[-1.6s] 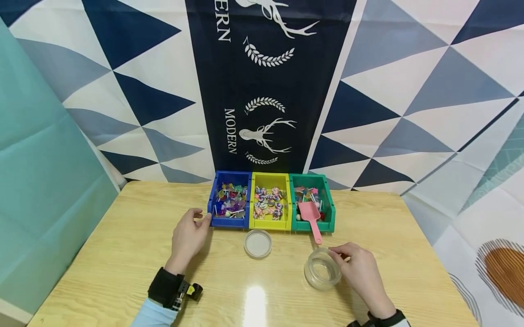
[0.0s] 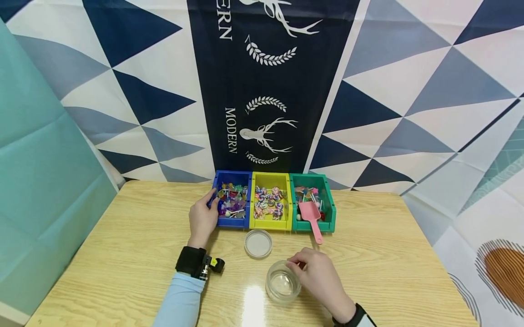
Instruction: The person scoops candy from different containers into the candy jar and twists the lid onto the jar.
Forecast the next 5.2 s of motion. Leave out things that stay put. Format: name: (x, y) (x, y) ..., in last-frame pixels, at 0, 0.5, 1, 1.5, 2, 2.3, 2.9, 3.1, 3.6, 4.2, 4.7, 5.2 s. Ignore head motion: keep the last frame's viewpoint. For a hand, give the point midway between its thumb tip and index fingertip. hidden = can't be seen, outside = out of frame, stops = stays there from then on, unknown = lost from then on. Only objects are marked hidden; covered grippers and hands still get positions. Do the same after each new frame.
pink plastic scoop: (311, 215) (311, 215) (311, 215) (310, 212) (311, 211) (315, 210) (312, 209) (312, 208) (309, 202) (306, 200) (311, 202) (316, 200)
right hand: (296, 266) (288, 263) (320, 225) (321, 224) (327, 219) (329, 217) (329, 215) (328, 215) (320, 210) (317, 208) (324, 211) (325, 212)

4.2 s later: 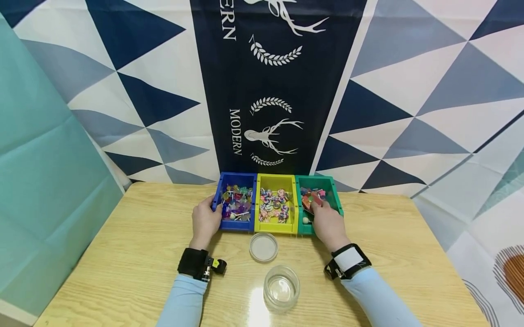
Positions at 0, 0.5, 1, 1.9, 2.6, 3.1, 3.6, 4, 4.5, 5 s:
pink plastic scoop: (312, 203) (317, 204) (322, 203) (302, 248) (297, 281) (293, 281) (288, 280) (290, 281) (295, 277) (311, 222)
right hand: (323, 210) (330, 213) (332, 215) (319, 265) (317, 293) (311, 291) (306, 288) (309, 289) (311, 287) (332, 224)

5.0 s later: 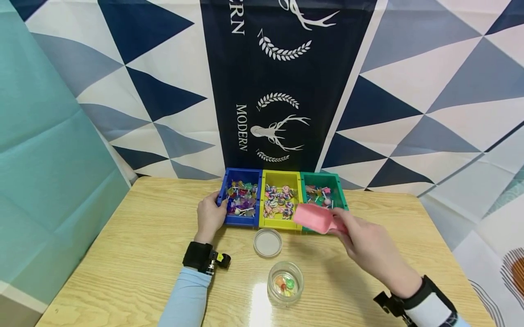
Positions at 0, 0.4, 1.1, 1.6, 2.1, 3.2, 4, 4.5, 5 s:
pink plastic scoop: (317, 219) (337, 202) (327, 205) (324, 203) (323, 205) (315, 192) (318, 194) (322, 194) (331, 190)
right hand: (338, 221) (356, 205) (348, 205) (344, 205) (341, 206) (330, 199) (331, 202) (338, 201) (346, 200)

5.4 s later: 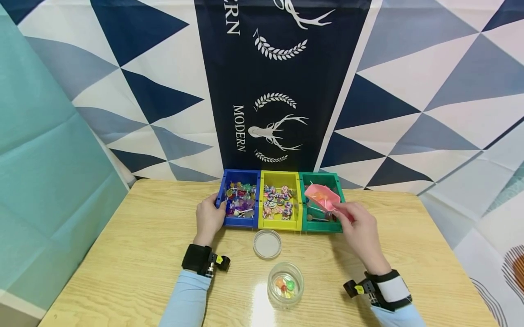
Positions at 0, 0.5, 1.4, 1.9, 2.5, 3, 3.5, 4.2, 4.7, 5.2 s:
pink plastic scoop: (325, 199) (312, 231) (305, 271) (306, 270) (305, 272) (305, 270) (326, 235) (331, 206) (324, 196) (320, 193)
right hand: (344, 208) (336, 235) (325, 265) (325, 266) (325, 270) (323, 270) (348, 239) (347, 205) (339, 196) (334, 195)

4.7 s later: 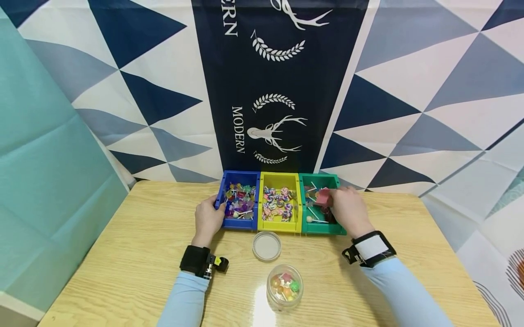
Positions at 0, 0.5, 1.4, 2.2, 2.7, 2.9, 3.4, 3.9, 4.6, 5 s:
pink plastic scoop: (324, 197) (320, 194) (316, 192) (318, 194) (314, 194) (314, 195) (323, 191) (324, 201) (300, 261) (300, 277)
right hand: (340, 197) (334, 196) (332, 195) (333, 196) (327, 198) (329, 197) (339, 197) (345, 210) (323, 256) (320, 272)

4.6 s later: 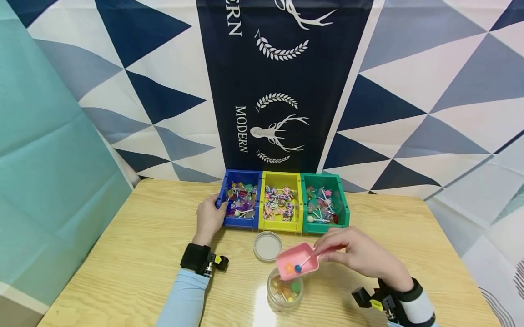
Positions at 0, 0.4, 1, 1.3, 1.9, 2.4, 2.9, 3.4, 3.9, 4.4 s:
pink plastic scoop: (300, 261) (301, 276) (298, 277) (299, 278) (301, 238) (289, 208) (284, 210) (279, 204) (274, 198) (276, 194)
right hand: (324, 256) (321, 272) (314, 275) (315, 273) (321, 235) (303, 210) (299, 208) (294, 204) (289, 199) (290, 192)

